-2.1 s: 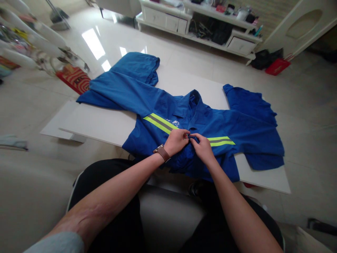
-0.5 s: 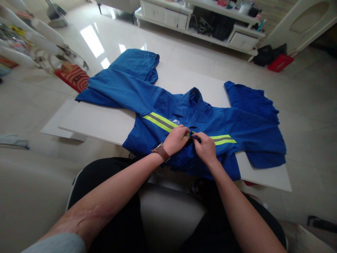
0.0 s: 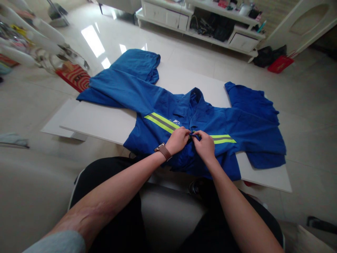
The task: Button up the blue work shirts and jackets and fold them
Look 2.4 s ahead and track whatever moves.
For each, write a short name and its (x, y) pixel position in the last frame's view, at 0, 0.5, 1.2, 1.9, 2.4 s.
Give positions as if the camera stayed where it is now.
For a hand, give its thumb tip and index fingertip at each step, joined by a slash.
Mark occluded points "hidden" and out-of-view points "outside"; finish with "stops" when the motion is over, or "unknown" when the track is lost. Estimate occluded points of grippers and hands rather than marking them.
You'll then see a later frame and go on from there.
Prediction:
blue work jacket with yellow reflective stripes: (189, 139) (189, 139) (190, 137) (187, 142) (200, 139)
left hand: (188, 135)/(192, 135) (189, 136)/(194, 135) (181, 127)/(185, 125) (151, 92)/(152, 93) (120, 58)/(126, 65)
right hand: (193, 136)/(192, 136) (193, 135)/(192, 135) (206, 133)/(206, 129) (231, 114)/(230, 113) (311, 108)/(303, 106)

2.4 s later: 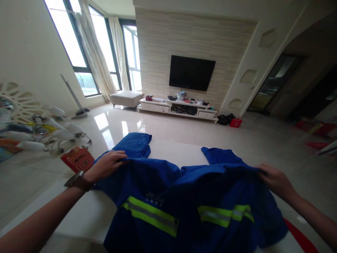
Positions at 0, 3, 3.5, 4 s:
blue work jacket with yellow reflective stripes: (187, 221) (183, 191) (184, 188) (179, 187)
left hand: (125, 162)/(128, 162) outside/(204, 233) (176, 221)/(176, 206) (129, 187)/(125, 181)

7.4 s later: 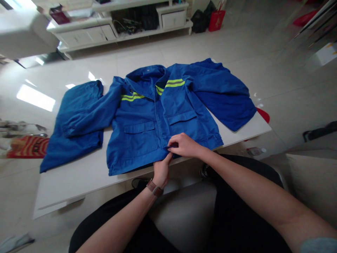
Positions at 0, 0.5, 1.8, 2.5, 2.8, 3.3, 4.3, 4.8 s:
left hand: (172, 151)/(169, 148) (173, 151)/(168, 148) (172, 150)/(169, 150) (172, 149)/(170, 149) (169, 152)/(169, 151) (170, 149)/(169, 146) (169, 145)/(168, 145) (171, 146)/(170, 148)
right hand: (170, 148)/(170, 149) (175, 136)/(176, 137) (171, 147)/(172, 148) (172, 146)/(173, 147) (171, 145)/(174, 145) (171, 145)/(171, 145) (171, 142)/(167, 144) (169, 144)/(168, 145)

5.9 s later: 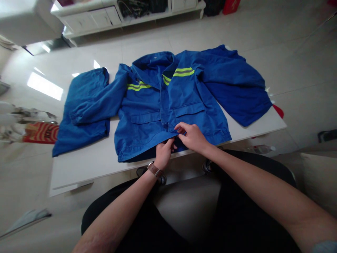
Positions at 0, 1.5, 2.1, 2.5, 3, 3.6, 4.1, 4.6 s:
blue work jacket with yellow reflective stripes: (164, 103) (164, 104) (164, 106) (166, 106) (166, 106) (167, 106) (167, 107) (171, 116)
left hand: (174, 136)/(175, 143) (187, 148)/(185, 156) (168, 139)/(165, 143) (172, 142)/(175, 137) (173, 135)/(172, 135) (175, 140)/(174, 140) (172, 155)/(175, 153) (175, 149)/(176, 148)
right hand: (181, 135)/(174, 131) (178, 138)/(173, 134) (174, 150)/(171, 149) (175, 139)/(175, 138) (179, 136)/(178, 135) (180, 135)/(176, 126) (183, 132)/(179, 133) (184, 142)/(180, 141)

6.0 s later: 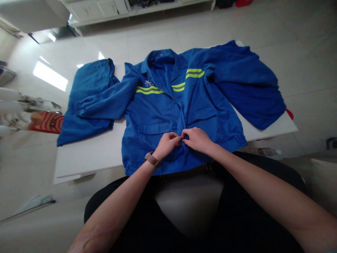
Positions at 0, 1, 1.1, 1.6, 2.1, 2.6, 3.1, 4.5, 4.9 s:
left hand: (182, 138)/(180, 140) (180, 143)/(181, 141) (179, 142)/(180, 140) (178, 138)/(180, 136) (177, 137)/(178, 136) (179, 137)/(180, 136) (179, 137)/(180, 136) (180, 138)/(177, 132) (181, 136)/(179, 134)
right hand: (184, 139)/(182, 138) (185, 139)/(184, 138) (185, 139)/(184, 138) (184, 136)/(182, 135) (185, 134)/(181, 132) (183, 132)/(182, 133) (185, 137)/(182, 135) (180, 134)/(181, 135) (182, 134)/(181, 133)

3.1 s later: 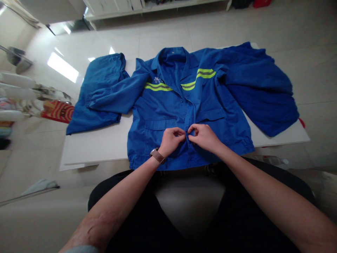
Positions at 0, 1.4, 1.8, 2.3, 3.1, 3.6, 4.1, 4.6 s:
blue work jacket with yellow reflective stripes: (186, 109) (186, 109) (186, 109) (186, 109) (185, 111) (183, 114) (185, 121) (186, 121)
left hand: (185, 136)/(186, 135) (185, 138)/(183, 131) (187, 135)/(185, 133) (188, 134)/(184, 130) (186, 142)/(184, 138) (184, 171)/(180, 161) (187, 187)/(188, 182) (187, 139)/(187, 142)
right hand: (191, 137)/(188, 135) (186, 134)/(187, 135) (188, 133)/(187, 133) (189, 134)/(187, 133) (195, 142)/(189, 140) (199, 129)/(197, 128) (196, 131)/(194, 130) (201, 137)/(197, 133)

